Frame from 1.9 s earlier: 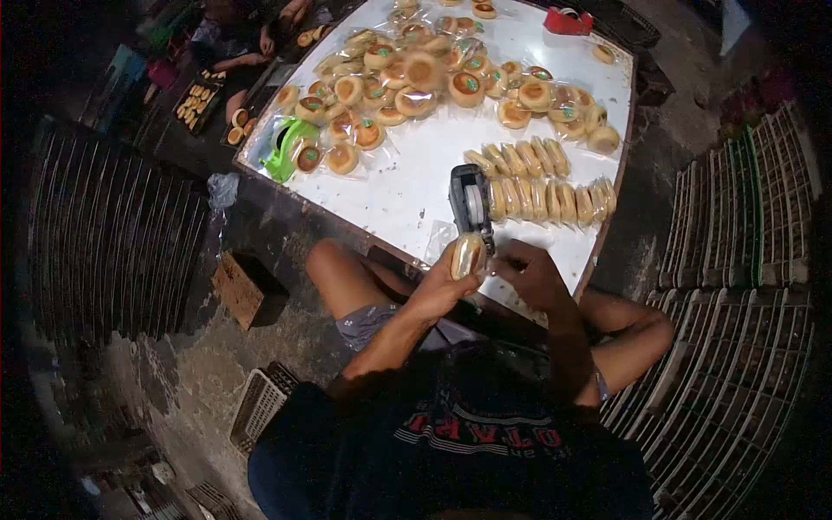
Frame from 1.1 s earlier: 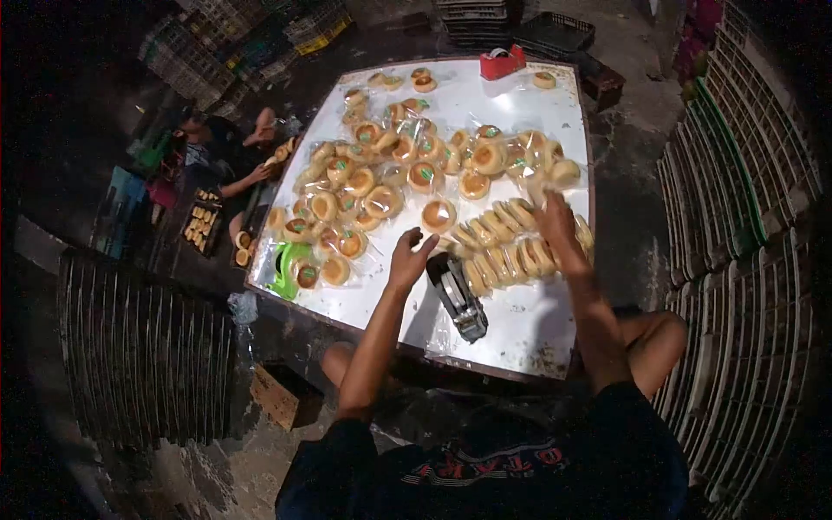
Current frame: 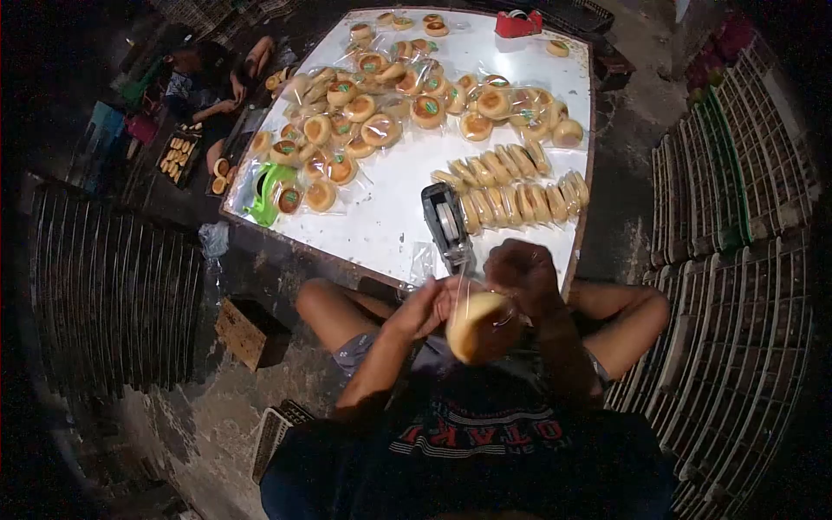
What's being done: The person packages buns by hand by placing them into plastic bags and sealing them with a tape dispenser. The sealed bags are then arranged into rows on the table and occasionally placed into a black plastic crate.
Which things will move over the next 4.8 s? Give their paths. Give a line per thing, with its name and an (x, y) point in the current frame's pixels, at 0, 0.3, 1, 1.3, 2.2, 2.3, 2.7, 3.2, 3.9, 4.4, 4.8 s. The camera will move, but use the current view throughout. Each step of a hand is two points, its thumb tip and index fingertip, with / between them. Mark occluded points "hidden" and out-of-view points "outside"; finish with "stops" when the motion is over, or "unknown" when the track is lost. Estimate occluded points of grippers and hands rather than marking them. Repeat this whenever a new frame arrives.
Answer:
bagged round bun: (482, 326) (470, 313) (466, 301) (471, 309) (456, 310) (444, 306) (436, 287) (434, 282) (484, 262) (557, 155) (557, 159)
bagged bun with green label: (568, 133) (568, 133) (568, 133) (568, 133) (568, 133) (568, 133) (568, 133) (568, 133) (568, 133) (568, 133) (584, 113)
left hand: (430, 274)/(476, 281) (471, 305)/(480, 286) (446, 263)/(437, 238) (482, 298)/(478, 291) (448, 277)/(446, 281) (442, 283)/(436, 283) (421, 283)/(433, 272) (441, 295)/(441, 266) (438, 268)/(466, 269) (448, 260)/(461, 264) (437, 234)/(463, 241)
right hand: (484, 268)/(489, 267) (487, 250)/(487, 243) (466, 291)/(466, 272) (497, 270)/(486, 238) (462, 288)/(465, 291) (455, 299)/(455, 285) (453, 253)/(458, 252) (471, 272)/(484, 277) (499, 252)/(506, 237) (556, 150)/(565, 141) (564, 113)/(595, 102)

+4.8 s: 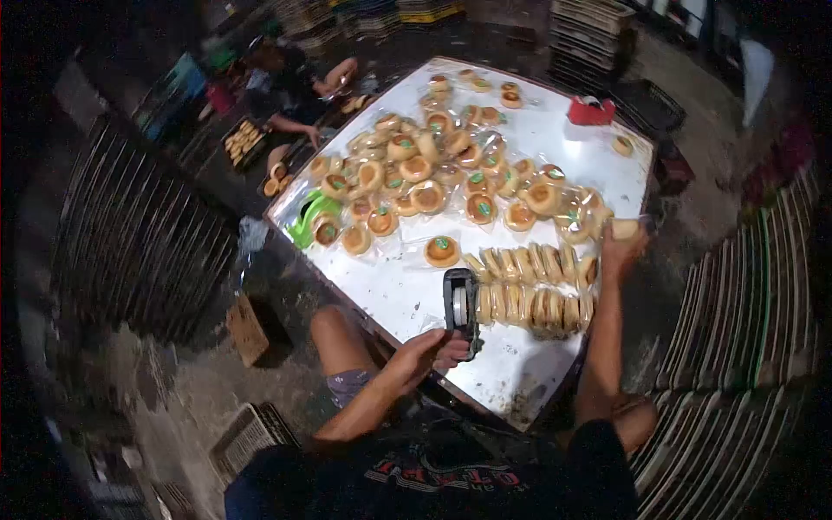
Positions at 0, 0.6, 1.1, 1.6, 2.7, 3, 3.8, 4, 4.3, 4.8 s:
bagged bun with green label: (625, 229) (450, 373) (440, 385) (437, 378) (442, 411) (423, 395) (406, 363) (421, 367) (446, 372) (559, 299)
left hand: (439, 325)/(462, 337) (450, 392)/(455, 362) (436, 391)/(447, 374) (416, 341)/(438, 339) (443, 381)/(449, 377) (425, 373)/(425, 375) (401, 359)/(412, 344) (424, 379)/(431, 351) (450, 397)/(459, 361) (437, 334)/(456, 333)
right hand: (606, 226)/(639, 221) (441, 377)/(466, 337) (448, 362)/(466, 336) (473, 357)/(474, 356) (458, 389)/(465, 386) (426, 392)/(432, 385) (451, 361)/(461, 360) (467, 368)/(477, 369) (449, 384)/(470, 371) (563, 295)/(575, 291)

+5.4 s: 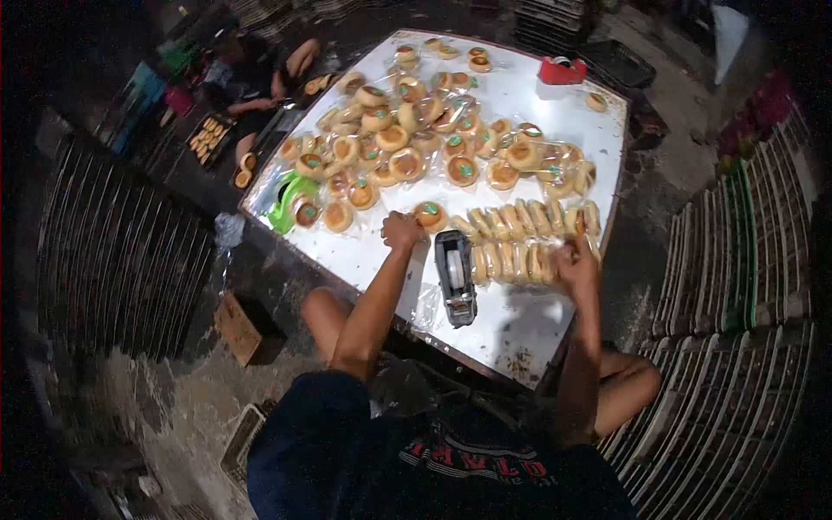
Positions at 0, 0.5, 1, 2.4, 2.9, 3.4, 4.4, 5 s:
bagged bun with green label: (429, 216) (456, 321) (450, 371) (464, 364) (436, 352) (428, 324) (464, 369) (557, 315)
left hand: (413, 214)/(400, 222) (447, 324)/(415, 267) (452, 374)/(472, 357) (466, 341)/(468, 339) (434, 329)/(430, 321) (413, 313)/(426, 306) (451, 343)/(470, 350) (333, 281)/(313, 269)
right hand: (556, 252)/(569, 236) (451, 328)/(469, 300) (463, 341)/(474, 334) (483, 329)/(487, 323) (444, 348)/(446, 334) (452, 298)/(462, 304) (462, 377)/(471, 345) (556, 322)/(570, 306)

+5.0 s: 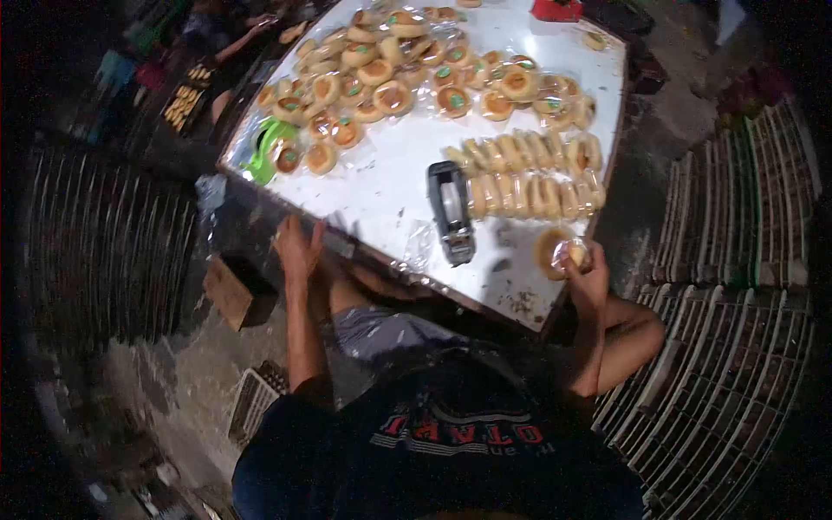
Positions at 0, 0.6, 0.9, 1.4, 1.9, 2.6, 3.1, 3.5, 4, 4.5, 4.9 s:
bagged bun with green label: (562, 252) (605, 151) stops
bagged bun with green label: (451, 101) (451, 101) (450, 98) (511, 217) (489, 336) (476, 303) (482, 309) (458, 306) (418, 296) (410, 267) (436, 267)
left hand: (318, 225)/(297, 215) (338, 199)/(321, 191) (446, 101)/(413, 99) (484, 204)/(484, 163) (458, 295)/(486, 281) (460, 258)/(481, 251) (491, 299)/(489, 278) (454, 276)/(459, 275) (426, 277)/(416, 267) (400, 253)/(414, 246) (453, 287)/(445, 251)
right hand: (563, 259)/(576, 242) (596, 153)/(611, 147) (525, 198)/(533, 180) (497, 230)/(529, 201) (505, 299)/(515, 292) (517, 275)/(554, 250) (509, 287)/(523, 238) (473, 278)/(477, 275) (432, 301)/(436, 275) (447, 234)/(459, 240) (462, 278)/(471, 275)

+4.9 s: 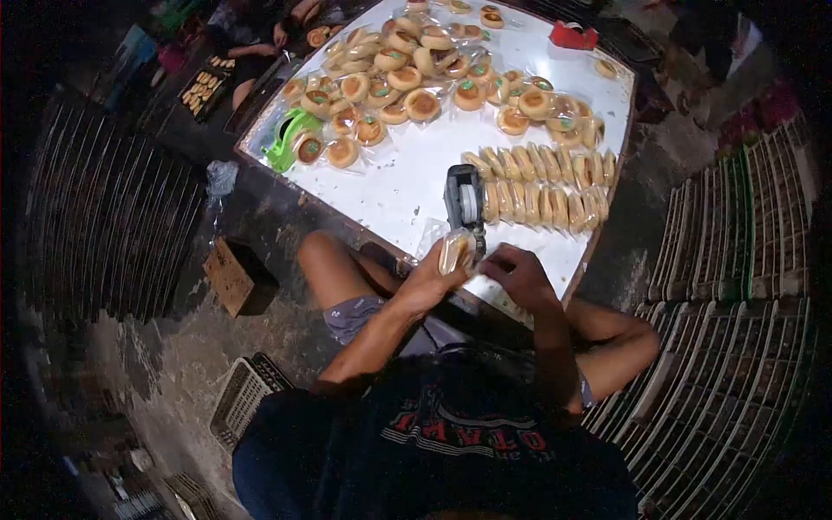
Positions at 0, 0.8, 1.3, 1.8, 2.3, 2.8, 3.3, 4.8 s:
bagged bun with green label: (456, 253) (536, 238) (538, 237) (560, 202) (559, 229) (638, 183) hidden hidden
bunch of sealed bagged buns: (578, 208) (578, 208) (578, 208) (578, 208) (578, 208) (578, 208) (578, 208) (652, 225)
left hand: (472, 272)/(464, 241) (450, 241)/(460, 240) (411, 254)/(421, 252) (381, 193)/(379, 189) (428, 150)/(410, 131) (555, 244)/(550, 228) (560, 263)/(553, 250) (643, 217)/(640, 200)
right hand: (480, 266)/(487, 266) (535, 243)/(553, 231) (542, 237)/(560, 219) (563, 203)/(582, 190) (564, 234)/(582, 220) (634, 187)/(652, 178) (624, 190)/(638, 176) (650, 232)/(673, 225)

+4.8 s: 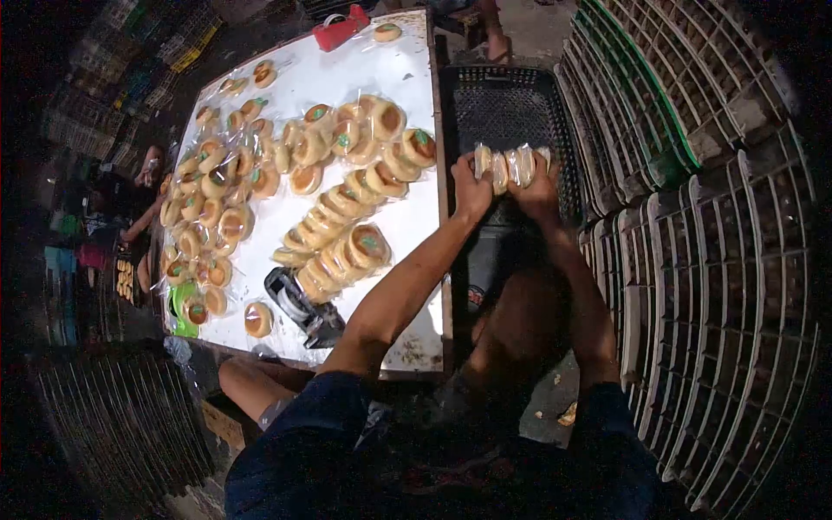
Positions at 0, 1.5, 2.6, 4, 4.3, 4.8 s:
bagged bun with green label: (402, 162) (402, 162) (402, 162) (402, 162) (380, 172) (376, 146)
bunch of sealed bagged buns: (510, 168) (460, 266) stops
bunch of sealed bagged buns: (342, 263) (339, 263) (549, 181) hidden hidden (531, 220)
left hand: (487, 172)/(472, 154) (305, 259)/(302, 253) (542, 178)/(532, 176) (303, 350)/(314, 336) (307, 331)/(312, 315) (339, 191)/(328, 198)
right hand: (509, 180)/(534, 149) (330, 266)/(362, 217) (553, 182)/(566, 172) (390, 204)/(380, 157) (378, 195)/(383, 153) (368, 170)/(388, 127)

